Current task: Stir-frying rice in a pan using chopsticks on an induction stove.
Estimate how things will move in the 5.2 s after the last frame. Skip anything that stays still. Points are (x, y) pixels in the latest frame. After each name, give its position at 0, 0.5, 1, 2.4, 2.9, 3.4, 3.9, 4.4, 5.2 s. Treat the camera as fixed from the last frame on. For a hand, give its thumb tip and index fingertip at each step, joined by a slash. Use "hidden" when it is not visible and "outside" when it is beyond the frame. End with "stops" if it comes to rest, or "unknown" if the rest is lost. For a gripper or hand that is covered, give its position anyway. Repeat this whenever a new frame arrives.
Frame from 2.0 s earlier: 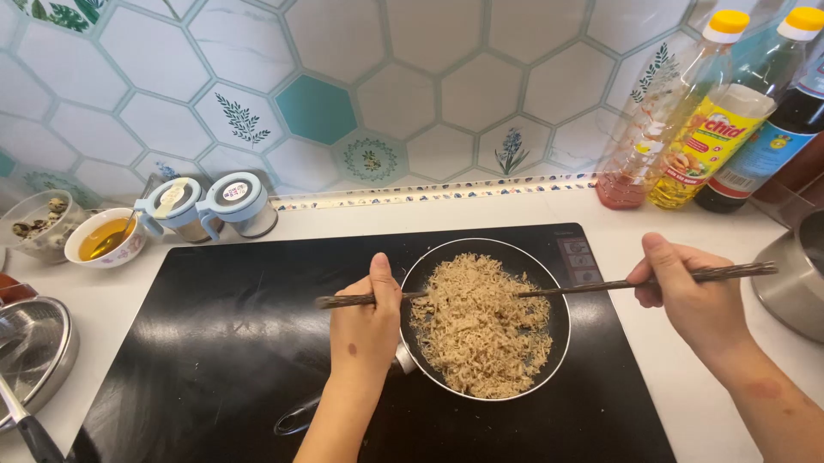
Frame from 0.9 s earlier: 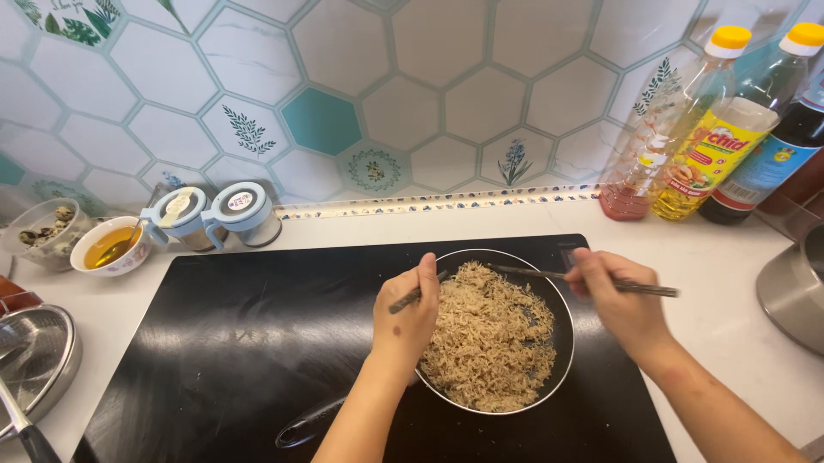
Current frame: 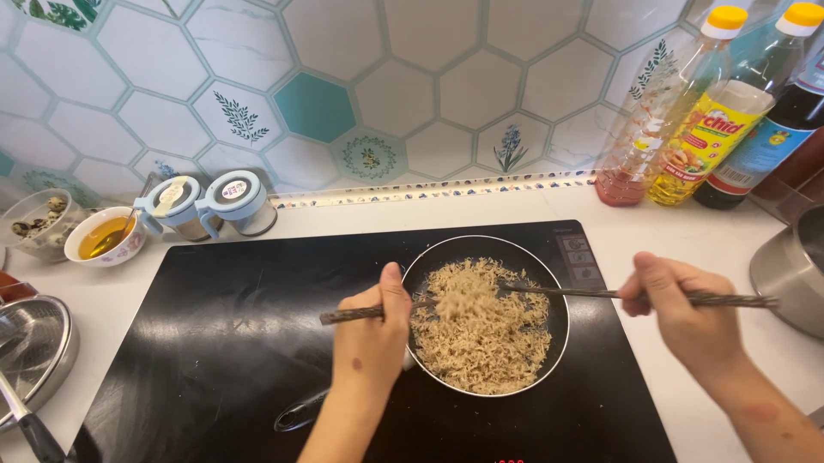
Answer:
dark wooden chopstick: (377, 310) (389, 305) (401, 303) (384, 298) (378, 287) (383, 275) (390, 276) (378, 285) (393, 312)
dark wooden chopstick: (640, 296) (632, 293) (608, 294) (617, 289) (641, 272) (622, 266) (601, 261) (627, 263) (609, 298)
left hand: (393, 267)/(405, 315) (404, 265)/(416, 320) (410, 267)/(425, 315) (393, 265)/(406, 316) (384, 251)/(394, 292) (393, 237)/(406, 287) (402, 239)/(415, 281) (395, 246)/(404, 294) (403, 279)/(413, 324)
right hand: (645, 262)/(626, 292) (636, 259)/(619, 290) (617, 259)/(602, 290) (614, 249)/(609, 284) (644, 227)/(632, 267) (626, 227)/(613, 262) (606, 229)/(592, 259) (623, 227)/(610, 262) (606, 256)/(603, 295)

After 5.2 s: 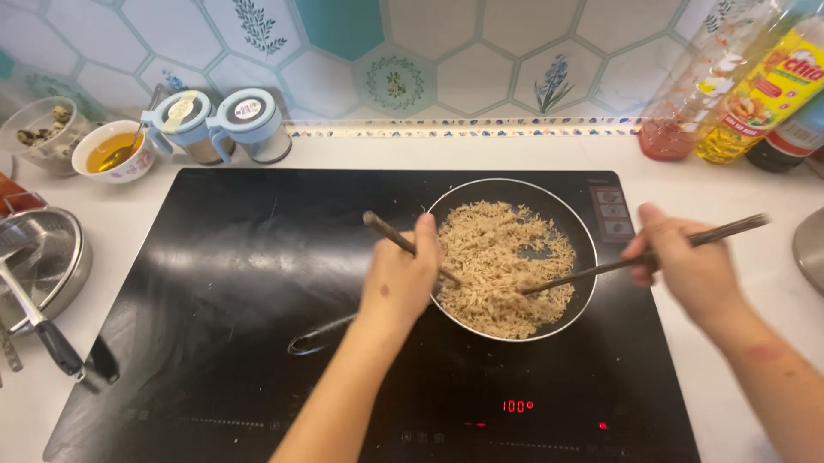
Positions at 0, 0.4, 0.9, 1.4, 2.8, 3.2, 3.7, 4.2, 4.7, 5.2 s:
dark wooden chopstick: (415, 251) (392, 242) (395, 231) (402, 228) (438, 244) (436, 258) (437, 278) (423, 274) (436, 268) (427, 259)
dark wooden chopstick: (644, 256) (702, 250) (698, 232) (662, 229) (595, 243) (607, 259) (615, 286) (627, 309) (650, 327) (652, 325)
left hand: (429, 217)/(434, 264) (415, 208)/(408, 268) (415, 190)/(418, 248) (425, 191)/(431, 252) (456, 211)/(456, 257) (457, 219)/(452, 266) (453, 237)/(460, 280) (438, 239)/(440, 293) (454, 236)/(447, 280) (449, 229)/(433, 286)
right hand: (648, 210)/(637, 252) (715, 188)/(692, 243) (725, 179)/(694, 227) (686, 182)/(655, 227) (597, 219)/(581, 240) (600, 236)/(587, 255) (615, 257)/(596, 279) (635, 275)/(612, 301) (660, 275)/(635, 318) (666, 272)/(642, 318)

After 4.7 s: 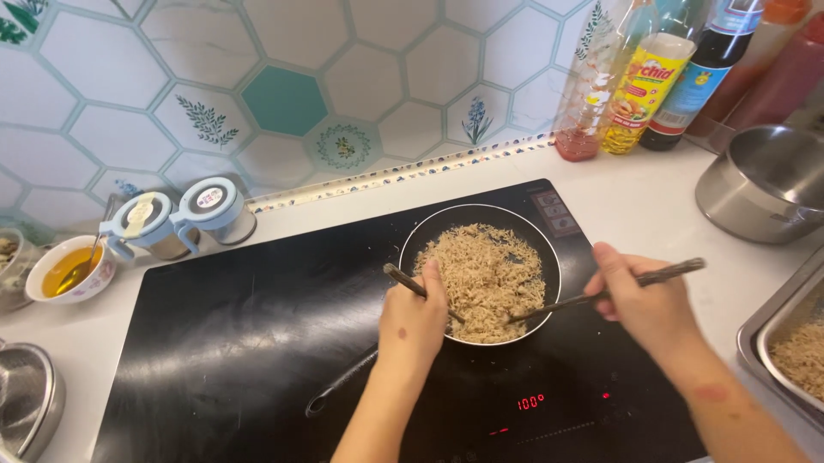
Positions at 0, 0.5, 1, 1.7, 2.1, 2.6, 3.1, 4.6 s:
dark wooden chopstick: (425, 293) (415, 287) (383, 280) (415, 281) (510, 254) (545, 297) (541, 269) (547, 214)
dark wooden chopstick: (606, 292) (607, 291) (632, 278) (588, 288) (553, 277) (556, 302) (558, 273) (559, 221)
left hand: (434, 261)/(436, 301) (428, 256)/(426, 310) (392, 246)/(397, 292) (425, 251)/(434, 296) (516, 279)/(508, 272) (405, 355)/(383, 343) (401, 352)/(386, 347) (402, 348)/(388, 346)
right hand: (600, 249)/(593, 289) (603, 246)/(599, 288) (629, 236)/(622, 275) (591, 249)/(580, 287) (502, 280)/(499, 250) (532, 307)/(547, 303) (530, 265)/(536, 270) (533, 215)/(539, 216)

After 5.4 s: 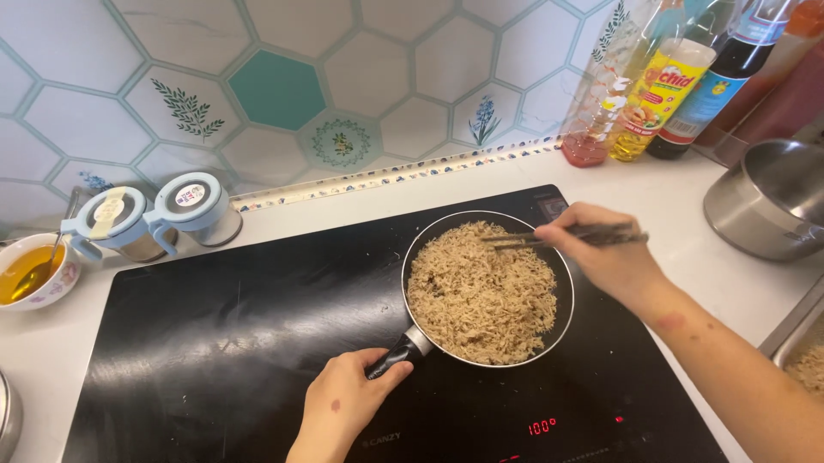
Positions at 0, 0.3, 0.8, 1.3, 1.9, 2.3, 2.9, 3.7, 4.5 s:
dark wooden chopstick: (560, 233) (519, 265) (524, 239) (549, 237) (543, 288) (597, 260) (570, 236) (534, 279) (502, 254)
dark wooden chopstick: (570, 242) (535, 275) (534, 247) (563, 247) (560, 298) (610, 271) (579, 246) (552, 289) (518, 262)
right hand: (544, 235)/(553, 236) (511, 265)/(512, 269) (511, 244)/(516, 243) (531, 234)/(533, 241) (532, 293)/(534, 293) (573, 248)/(587, 271) (554, 236)/(559, 236) (530, 270)/(528, 284) (494, 243)/(493, 257)

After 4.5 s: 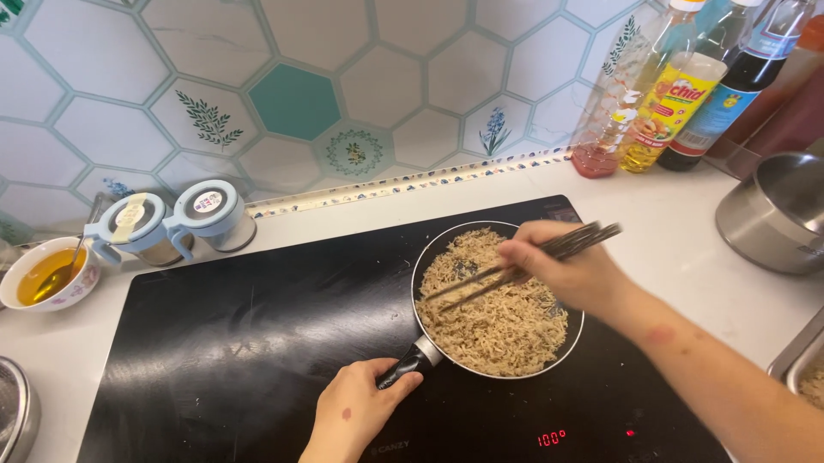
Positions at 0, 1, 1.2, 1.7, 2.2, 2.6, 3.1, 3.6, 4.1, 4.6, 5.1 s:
dark wooden chopstick: (515, 261) (540, 250) (575, 232) (558, 304) (573, 276) (603, 274) (587, 242) (542, 324) (526, 273) (549, 235) (568, 235)
dark wooden chopstick: (530, 270) (554, 257) (586, 240) (575, 306) (591, 280) (623, 278) (606, 246) (559, 328) (538, 281) (562, 242) (578, 244)
right hand: (507, 250)/(506, 264) (532, 242)/(530, 250) (555, 231)/(563, 236) (551, 312)/(556, 311) (566, 281)/(569, 283) (598, 274)/(596, 282) (578, 241)/(581, 246) (531, 332)/(538, 333) (512, 273)/(520, 277) (531, 235)/(536, 243) (553, 235)/(559, 238)

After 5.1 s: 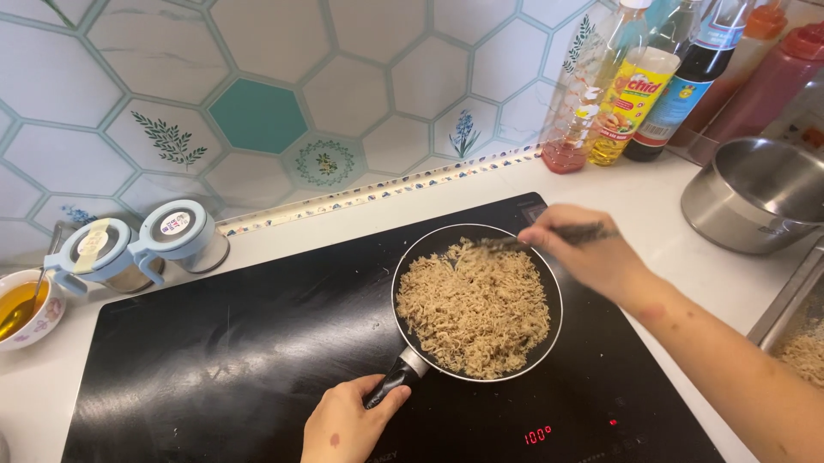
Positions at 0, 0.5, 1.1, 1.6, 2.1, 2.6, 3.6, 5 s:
dark wooden chopstick: (541, 237) (562, 274) (490, 286) (523, 260) (555, 251) (538, 312) (538, 233) (371, 325)
dark wooden chopstick: (551, 244) (575, 282) (505, 294) (535, 267) (570, 261) (557, 315) (556, 238) (608, 252)
left hand: (405, 390)/(392, 388) (406, 390)/(391, 388) (405, 391)/(391, 387) (405, 392)/(390, 395) (404, 392)/(391, 392) (405, 391)/(391, 389) (404, 393)/(392, 391) (386, 286)/(389, 329)
right hand: (526, 237)/(532, 240) (540, 268)/(551, 280) (478, 288)/(482, 291) (502, 262)/(508, 267) (544, 250)/(544, 256) (526, 322)/(529, 320) (529, 233)/(527, 236) (586, 233)/(594, 260)

